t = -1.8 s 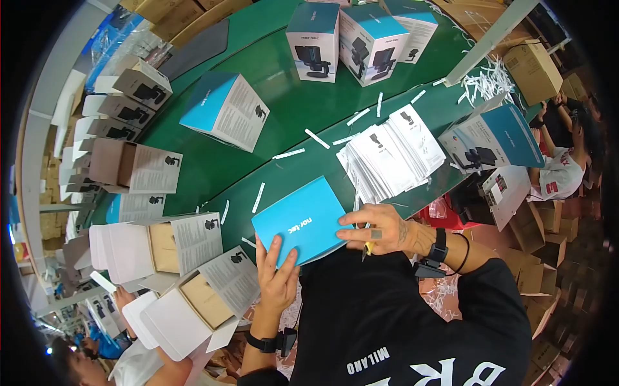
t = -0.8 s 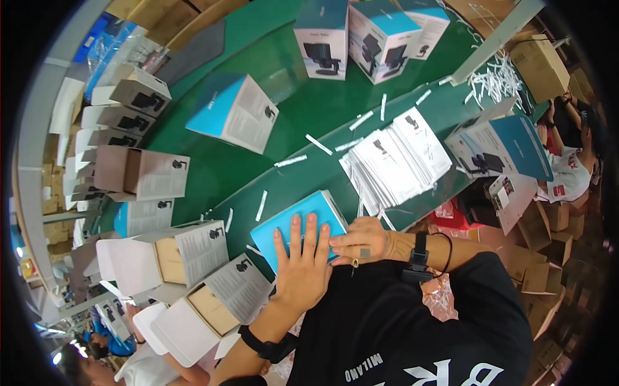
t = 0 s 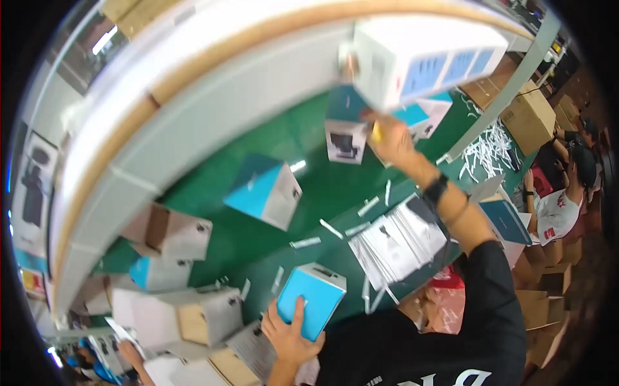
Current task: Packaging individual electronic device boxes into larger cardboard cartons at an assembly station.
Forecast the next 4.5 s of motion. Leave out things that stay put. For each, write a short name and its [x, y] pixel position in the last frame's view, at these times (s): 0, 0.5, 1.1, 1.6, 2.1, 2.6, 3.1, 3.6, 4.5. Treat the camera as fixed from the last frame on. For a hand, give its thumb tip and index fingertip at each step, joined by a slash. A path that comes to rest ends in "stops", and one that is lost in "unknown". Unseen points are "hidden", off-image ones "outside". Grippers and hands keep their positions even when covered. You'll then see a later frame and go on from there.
teal and white product box: [311, 299] [248, 258] [236, 226] [252, 238] stops
teal and white product box: hidden hidden hidden [377, 189] [285, 304] [300, 301] [302, 306] [302, 306] [290, 313]
yellow utility knife: [376, 131] hidden hidden [394, 168] [404, 254] [407, 260] [432, 279] [438, 310] [254, 327]
white instruction leaflet: hidden hidden hidden hidden [394, 250] [390, 248] [404, 283] [390, 320] [285, 349]
left hand: [323, 336]/[303, 304] [264, 261]/[230, 246] [243, 238]/[220, 226] [340, 259]/[303, 228] [317, 328]/[306, 321] [285, 342]/[273, 329] [268, 364]/[227, 358] [281, 350]/[257, 339] [284, 352]/[267, 341]
right hand: [365, 131]/[365, 123] [334, 57]/[339, 50] [298, 91]/[302, 78] [380, 161]/[387, 158] [392, 260]/[401, 252] [400, 266]/[405, 259] [425, 281]/[429, 254] [422, 316]/[417, 316] [266, 334]/[268, 321]

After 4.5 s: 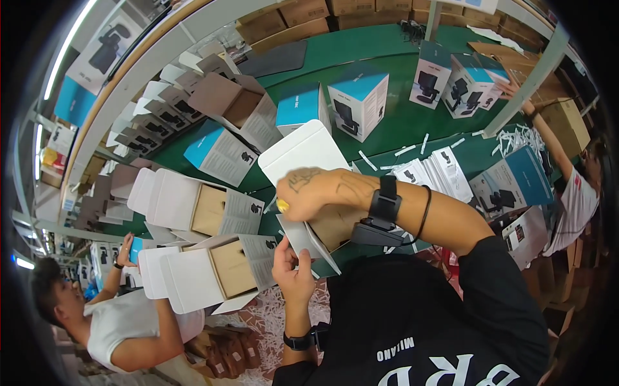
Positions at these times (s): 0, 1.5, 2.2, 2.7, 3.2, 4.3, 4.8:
teal and white product box: [319, 214] [320, 205] hidden hidden hidden [302, 208] [303, 209]
yellow utility knife: [282, 206] [362, 187] [350, 188] [356, 192] [346, 197] [327, 206] [325, 202]
left hand: [303, 251]/[287, 237] [350, 237]/[329, 200] unknown
right hand: [293, 214]/[299, 204] [360, 195]/[358, 181] [341, 193]/[348, 187] [343, 194]/[353, 190] [339, 198]/[344, 194] [322, 202]/[329, 201] [317, 209]/[321, 199]

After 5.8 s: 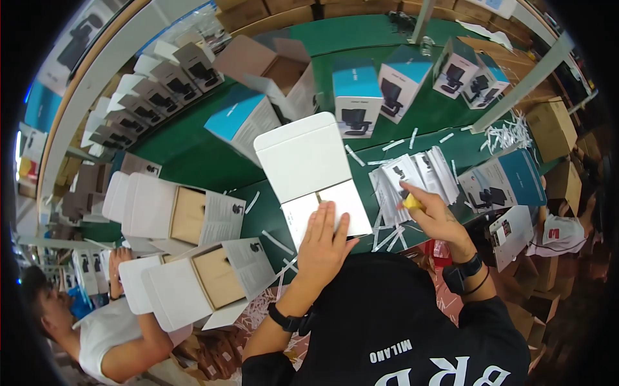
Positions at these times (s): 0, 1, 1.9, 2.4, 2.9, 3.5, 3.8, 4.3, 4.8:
teal and white product box: [321, 205] [317, 201] [304, 203] [303, 208] [303, 226] [296, 232] [294, 231] [285, 235] [289, 227]
yellow utility knife: [410, 202] [305, 221] [287, 237] [336, 152] [363, 240] [366, 272] [357, 265] [329, 262] [328, 260]
left hand: [355, 240]/[343, 214] [355, 241]/[348, 229] [341, 247]/[338, 240] [338, 250]/[331, 238] [304, 244]/[304, 221] [302, 252]/[301, 227] [299, 252]/[299, 228] [295, 257]/[296, 235] [301, 250]/[301, 230]
right hand: [410, 213]/[402, 196] [306, 218]/[310, 212] [285, 245]/[288, 232] [320, 157]/[325, 127] [362, 252]/[355, 238] [358, 254]/[351, 259] [368, 251]/[355, 246] [324, 269]/[323, 272] [321, 262]/[317, 266]

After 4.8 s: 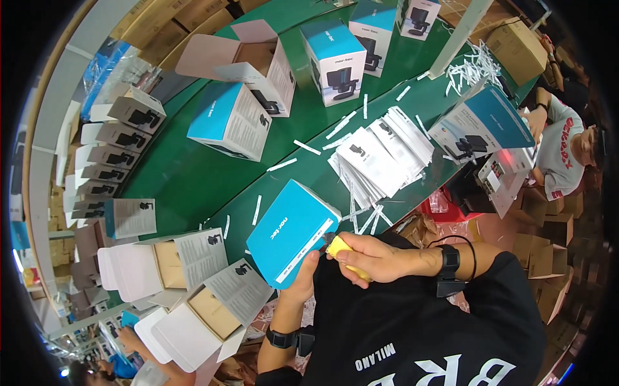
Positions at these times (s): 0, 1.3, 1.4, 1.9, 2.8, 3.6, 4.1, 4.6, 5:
teal and white product box: [292, 234] [288, 229] [287, 227] [292, 225] [294, 214] [285, 190] [198, 132] [210, 111] [210, 111]
teal and white product box: [251, 69] [251, 69] [251, 69] [251, 69] [251, 69] [251, 69] [295, 11] outside [255, 170]
yellow utility knife: [342, 252] [343, 207] [339, 212] [342, 227] [357, 233] [340, 102] [364, 53] outside [296, 256]
left hand: [313, 252]/[305, 232] [311, 246]/[310, 224] [314, 251]/[311, 227] [288, 282]/[272, 264] [328, 245]/[315, 206] [295, 229]/[263, 182] [215, 147]/[181, 129] [296, 149]/[245, 113] [307, 232]/[300, 220]
right hand: [337, 257]/[334, 262] [335, 239]/[317, 204] [329, 241]/[311, 210] [332, 237]/[319, 216] [341, 229]/[334, 222] [322, 122]/[321, 113] outside outside/[369, 2] [294, 241]/[286, 237]

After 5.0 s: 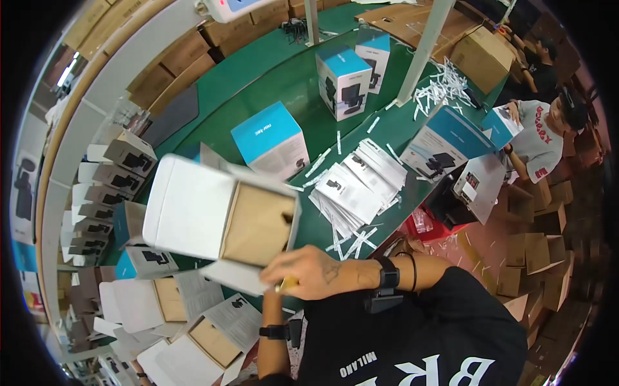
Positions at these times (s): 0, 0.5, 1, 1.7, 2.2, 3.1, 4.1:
teal and white product box: [250, 222] [266, 219] [259, 247] [232, 259] [217, 271] [241, 233] [247, 250]
yellow utility knife: [286, 283] [330, 235] [355, 206] [330, 270] [272, 288] [294, 228] [310, 240]
white instruction leaflet: [346, 195] [346, 195] [344, 187] [281, 253] [254, 267] hidden hidden
left hand: [300, 262]/[293, 252] [303, 273]/[253, 255] [235, 285]/[236, 275] [253, 287]/[248, 278] [260, 293]/[253, 282] [304, 272]/[267, 242] [303, 279]/[269, 246]
right hand: [284, 272]/[278, 269] [327, 229]/[314, 217] [352, 210]/[352, 198] [306, 268]/[320, 265] [269, 285]/[268, 281] [287, 242]/[285, 211] [312, 245]/[303, 239]

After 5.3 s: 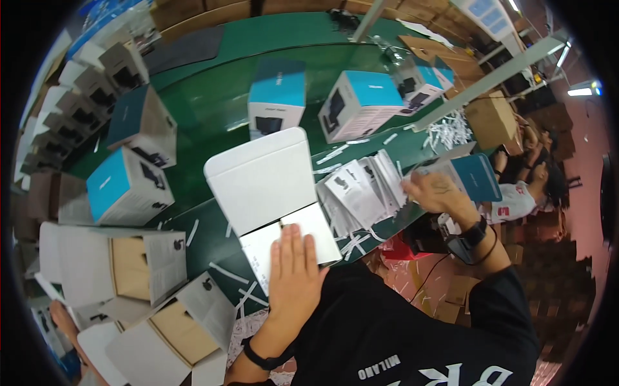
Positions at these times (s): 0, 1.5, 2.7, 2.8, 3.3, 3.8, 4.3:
teal and white product box: [283, 232] [279, 235] [291, 245] [298, 254] [303, 249] [305, 248] [304, 243]
yellow utility knife: hidden [263, 258] [350, 256] [358, 255] [368, 262] [359, 269] [357, 240]
left hand: [327, 270]/[314, 238] [320, 274]/[319, 268] [318, 273]/[311, 260] [308, 282]/[302, 260] [332, 270]/[325, 248] [333, 264]/[329, 246] [339, 257]/[337, 239]
right hand: [404, 196]/[416, 195] [267, 259]/[273, 250] [348, 229]/[328, 214] [358, 255]/[341, 242] [368, 268]/[365, 271] [354, 264]/[348, 272] [354, 251]/[363, 253]

